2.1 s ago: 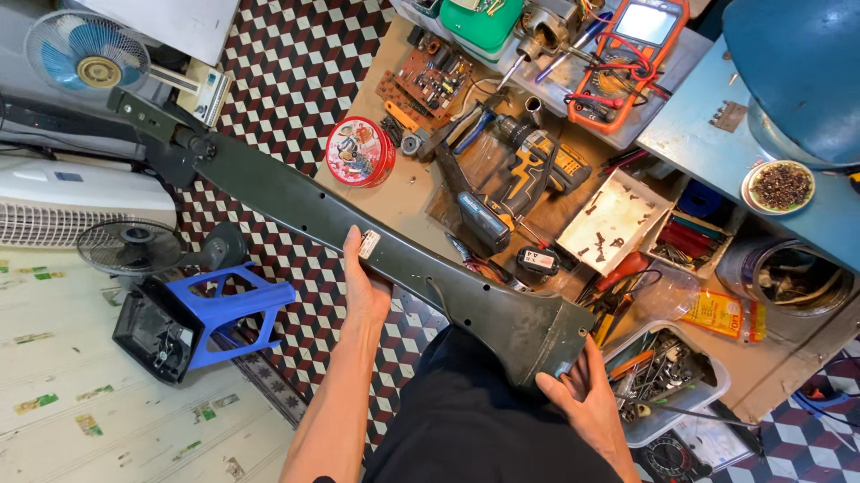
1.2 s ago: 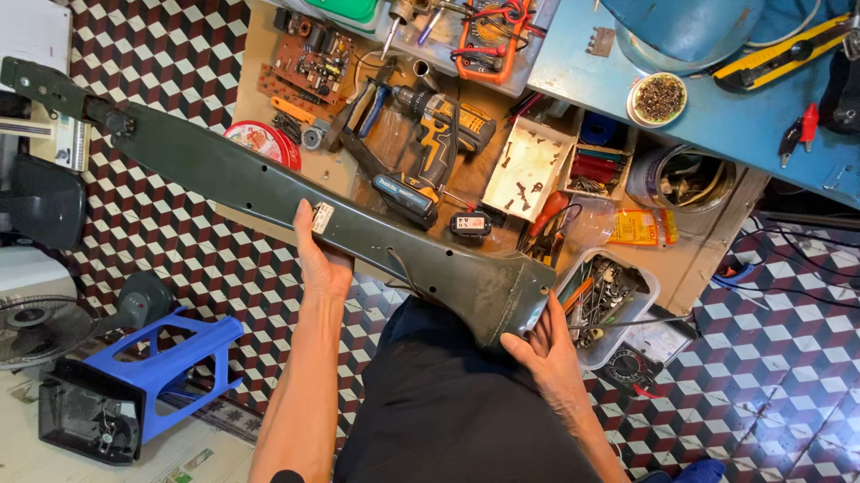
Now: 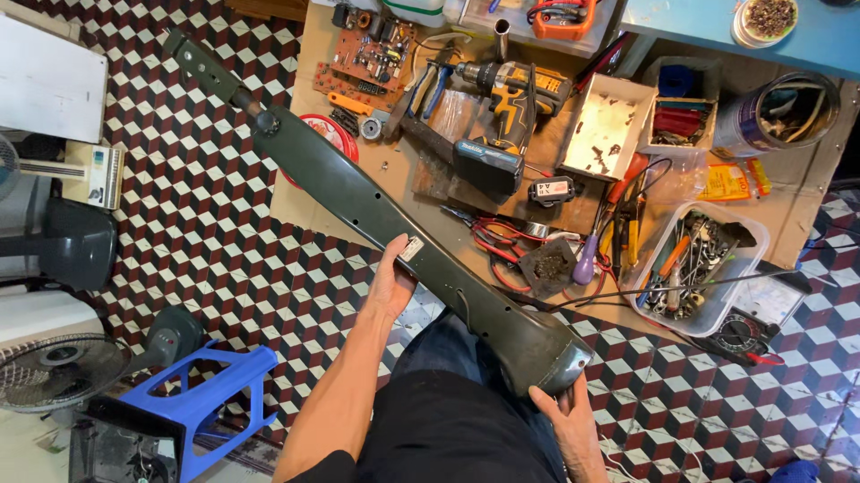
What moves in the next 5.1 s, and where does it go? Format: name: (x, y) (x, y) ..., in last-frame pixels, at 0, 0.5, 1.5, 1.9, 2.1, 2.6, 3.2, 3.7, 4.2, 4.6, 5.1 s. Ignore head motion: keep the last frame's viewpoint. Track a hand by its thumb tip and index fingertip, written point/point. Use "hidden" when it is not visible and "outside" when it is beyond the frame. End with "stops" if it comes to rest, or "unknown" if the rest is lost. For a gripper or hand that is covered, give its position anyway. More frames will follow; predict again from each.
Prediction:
small metal screw: hidden hidden hidden hidden hidden hidden hidden (575, 368) (576, 333) stops
left hand: (401, 238)/(413, 237) (394, 231)/(411, 226) (383, 226)/(393, 217) (383, 223)/(394, 219) (383, 223)/(394, 220) (381, 222)/(394, 221) (393, 235)/(405, 230) (388, 218)/(407, 218) (398, 220)/(414, 215) stops
right hand: (536, 392)/(563, 356) (529, 369)/(561, 343) (380, 166)/(375, 148) (380, 170)/(380, 158) (380, 171)/(379, 157) (380, 165)/(377, 156) (380, 164)/(385, 157) (573, 366)/(578, 363) (586, 340)/(586, 334) (582, 338)/(585, 332) (580, 335)/(583, 329)

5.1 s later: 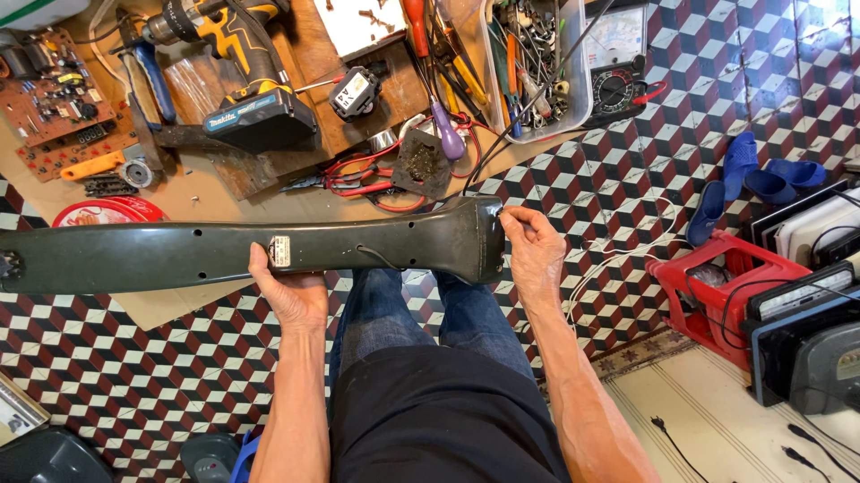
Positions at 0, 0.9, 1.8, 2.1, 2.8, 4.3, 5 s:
dark green fan stand column: (245, 252) (240, 255) (256, 258) (256, 257) (259, 261) stops
small metal screw: (497, 213) (497, 218) (511, 215) (512, 213) (524, 213) stops
left hand: (253, 247)/(271, 229) (245, 256)/(249, 225) (264, 252)/(280, 233) (266, 253)/(280, 233) (267, 255)/(282, 228) (268, 258)/(283, 232) (273, 262)/(286, 235)
right hand: (505, 219)/(505, 209) (502, 221)/(504, 219) (522, 215)/(519, 212) (522, 214)/(517, 212) (542, 213)/(533, 210) (543, 215)/(534, 213) (532, 214)/(531, 212)

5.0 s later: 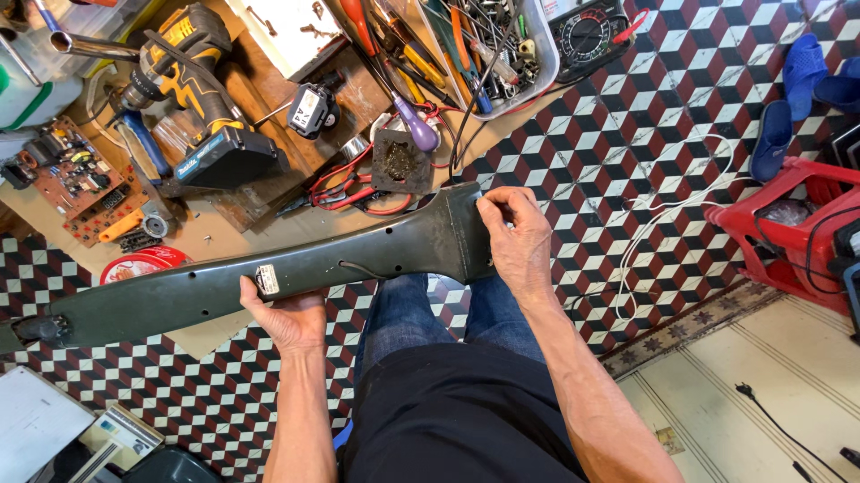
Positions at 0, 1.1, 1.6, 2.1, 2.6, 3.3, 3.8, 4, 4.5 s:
dark green fan stand column: (238, 286) (241, 282) (243, 281) (246, 273) (247, 277) (255, 283) (260, 269) (256, 273) (257, 266)
purple-handled screwdriver: (406, 111) (406, 111) (406, 111) (406, 111) (406, 111) (431, 121) (566, 214) (571, 250) (559, 238)
small metal screw: (478, 197) (481, 203) (476, 203) (481, 198) (486, 204) hidden hidden hidden (477, 227)
left hand: (244, 282)/(264, 252) (245, 279)/(265, 254) (248, 275)/(268, 252) (251, 269)/(270, 249) (252, 272)/(267, 252) (262, 280)/(278, 261) (268, 264)/(283, 248) stops
right hand: (483, 202)/(485, 199) (487, 208)/(492, 193) (482, 210)/(486, 201) (488, 208)/(491, 199) (564, 124)/(547, 131) (439, 135)/(453, 120) (582, 222)/(602, 200) (591, 242)/(609, 228) (580, 235)/(597, 226)

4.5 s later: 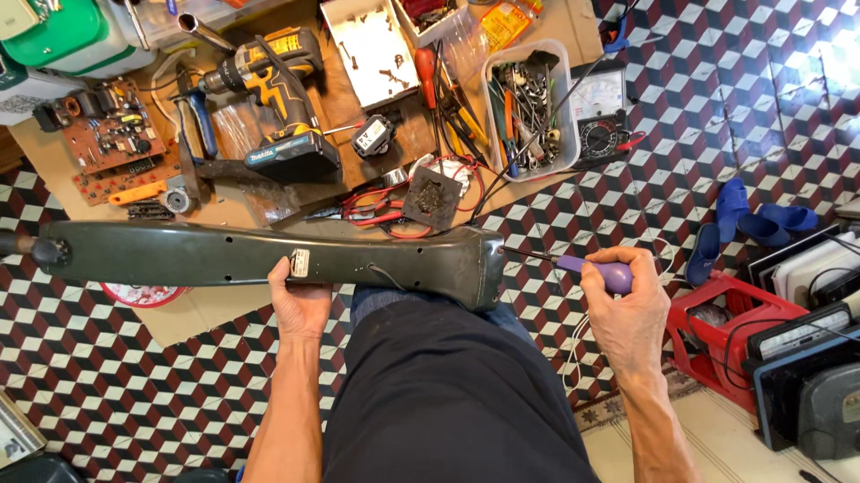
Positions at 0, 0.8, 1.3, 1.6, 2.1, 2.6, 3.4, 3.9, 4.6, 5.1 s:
purple-handled screwdriver: (572, 264) (568, 259) (567, 262) (543, 263) (559, 245) (552, 229) (555, 231) (564, 229) (562, 225) (553, 238)
left hand: (284, 261)/(294, 247) (287, 256)/(295, 242) (287, 256)/(295, 242) (287, 254)/(296, 241) (290, 252)/(298, 241) (289, 253)/(297, 240) (290, 254)/(298, 243) (291, 253)/(302, 243) (292, 256)/(308, 250) (504, 257)/(503, 227)
right hand: (588, 266)/(602, 260) (585, 261)/(597, 256) (580, 266)/(593, 260) (548, 277)/(550, 257) (527, 244)/(525, 234) (518, 235)/(521, 230) (511, 233)/(515, 231) (513, 233)/(519, 232) (513, 231)/(517, 232) (509, 242)/(515, 240)

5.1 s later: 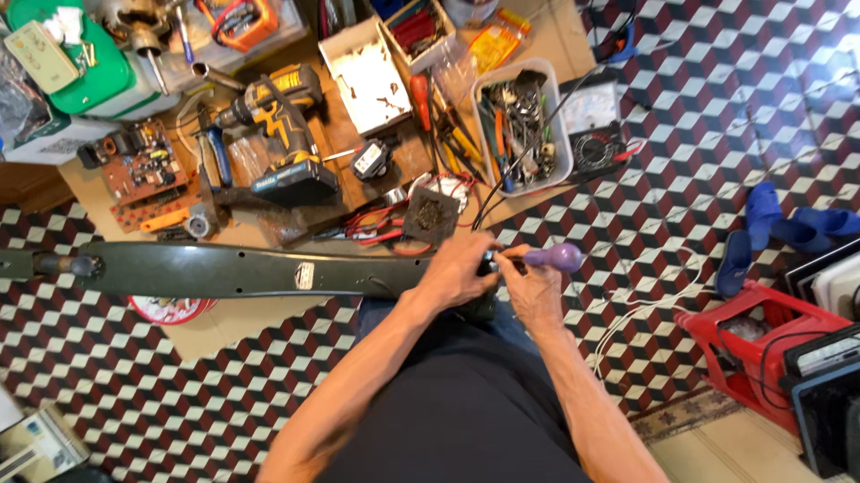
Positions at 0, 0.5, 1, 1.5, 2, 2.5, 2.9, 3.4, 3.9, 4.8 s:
dark green fan stand column: (277, 274) (273, 266) (271, 261) (272, 265) (272, 264) (273, 264) (276, 261) (274, 262) (274, 263) (278, 253)
purple-handled screwdriver: (539, 256) (530, 232) (519, 242) (524, 253) (530, 261) (534, 261) (527, 259) (521, 258) (522, 258) (532, 260)
left hand: (493, 274)/(492, 245) (502, 265)/(493, 259) (445, 315)/(441, 237) (411, 287)/(424, 245) (410, 287)/(425, 244) (411, 289)/(424, 243) (410, 290)/(424, 244) (412, 289)/(424, 242) (411, 288)/(424, 241) (410, 282)/(423, 237)
right hand: (498, 259)/(505, 258) (528, 266)/(565, 196) (549, 260)/(526, 225) (543, 270)/(531, 248) (543, 271)/(532, 254) (539, 272)/(536, 258) (532, 269)/(526, 254) (522, 266)/(524, 258) (517, 262)/(521, 255) (523, 259)/(537, 254)

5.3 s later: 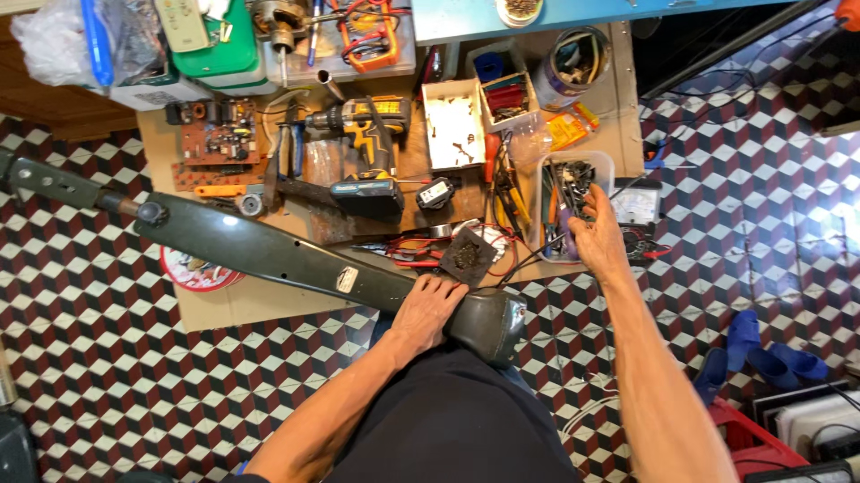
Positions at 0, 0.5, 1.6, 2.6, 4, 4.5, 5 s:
dark green fan stand column: (320, 270) (320, 267) (311, 268) (274, 294) (174, 380) (117, 402) (151, 349)
metal tweezers: hidden hidden (563, 187) hidden (450, 242) (350, 294) (299, 387)
left hand: (437, 331)/(462, 287) (440, 328)/(461, 281) (435, 333)/(452, 279) (407, 340)/(417, 303) (199, 375)/(232, 341) (96, 399)/(139, 350) (134, 347)/(171, 314)
right hand: (575, 222)/(589, 195) (508, 309)/(520, 299) (563, 192)/(567, 189) (530, 194)/(533, 189) (452, 265)/(432, 237) (378, 316)/(366, 299) (339, 386)/(324, 371)

